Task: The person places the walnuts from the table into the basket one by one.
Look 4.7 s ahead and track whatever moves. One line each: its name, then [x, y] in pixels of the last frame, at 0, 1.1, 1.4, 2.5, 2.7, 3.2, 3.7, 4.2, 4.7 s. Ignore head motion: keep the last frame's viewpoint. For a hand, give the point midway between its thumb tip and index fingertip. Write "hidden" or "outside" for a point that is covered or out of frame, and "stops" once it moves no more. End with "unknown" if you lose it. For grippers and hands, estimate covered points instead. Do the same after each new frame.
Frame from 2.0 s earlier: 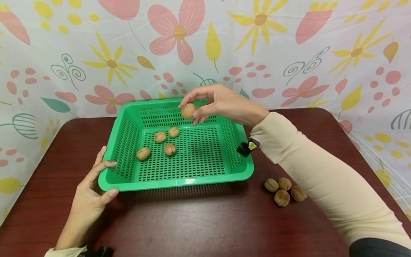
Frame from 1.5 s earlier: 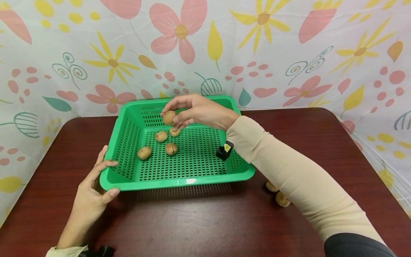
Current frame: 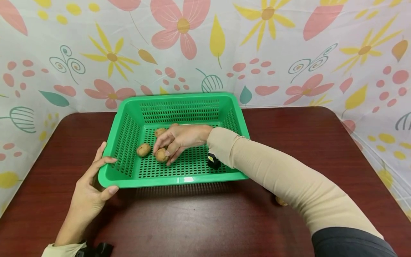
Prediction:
right hand: [165, 155] [168, 151] [168, 147] [221, 119] [242, 126] [284, 148] [302, 172] [305, 183] [303, 189]

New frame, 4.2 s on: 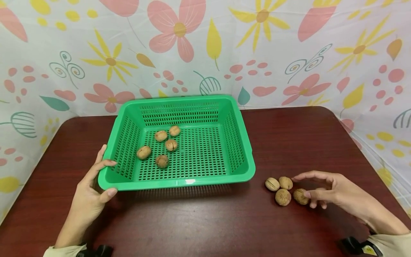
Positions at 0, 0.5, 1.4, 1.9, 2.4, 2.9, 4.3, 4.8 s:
brown walnut: [301, 196] [298, 194] [303, 182] [292, 165] [274, 151] [234, 134] [181, 122] [183, 133]
right hand: [305, 185] [303, 191] [309, 179] [298, 161] [281, 149] [238, 131] [186, 118] [186, 130]

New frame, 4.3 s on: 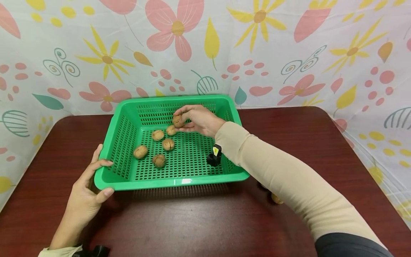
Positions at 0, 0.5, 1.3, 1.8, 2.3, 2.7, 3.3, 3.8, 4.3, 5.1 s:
brown walnut: [179, 121] [180, 133] stops
tan walnut: [280, 181] [280, 181] [280, 181] [280, 181] [280, 181] [280, 181] [280, 181] [280, 181] [280, 182] [277, 159]
right hand: [183, 117] [183, 129] [186, 128] [188, 112] [241, 121] [284, 153] [290, 175] [287, 178] [286, 180] [284, 157]

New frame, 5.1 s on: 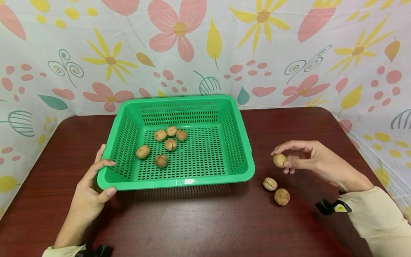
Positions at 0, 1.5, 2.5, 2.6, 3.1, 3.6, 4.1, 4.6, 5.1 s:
tan walnut: [280, 161] [181, 120] [171, 153] [172, 154] [174, 160] stops
right hand: [287, 158] [187, 119] [175, 152] [176, 154] [177, 160] [176, 160] [175, 146] [231, 138] [279, 160]

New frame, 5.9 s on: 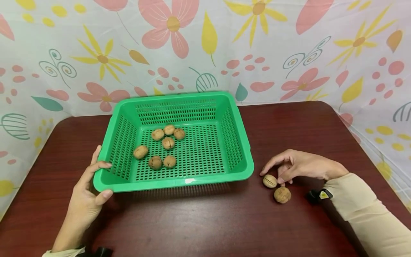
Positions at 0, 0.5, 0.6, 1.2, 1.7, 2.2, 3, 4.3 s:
pale tan walnut: [270, 181] [269, 178] [270, 175] [271, 144] [246, 125] [192, 120] [152, 128] [155, 148]
right hand: [278, 178] [277, 177] [278, 174] [279, 143] [253, 123] [197, 118] [156, 125] [160, 142]

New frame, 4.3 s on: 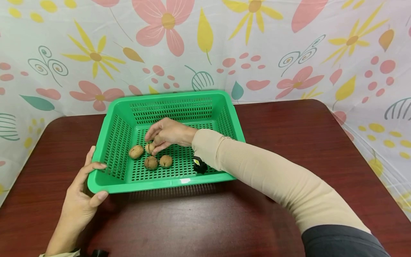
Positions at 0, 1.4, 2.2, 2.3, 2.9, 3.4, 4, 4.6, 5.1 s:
round brown walnut: [278, 193] [278, 193] [278, 193] [278, 193] [277, 193] [277, 182] [257, 135] [186, 109] [168, 130]
right hand: [156, 142] [276, 157] [287, 187] [286, 188] [281, 191] [281, 180] [264, 134] [191, 109] [172, 130]

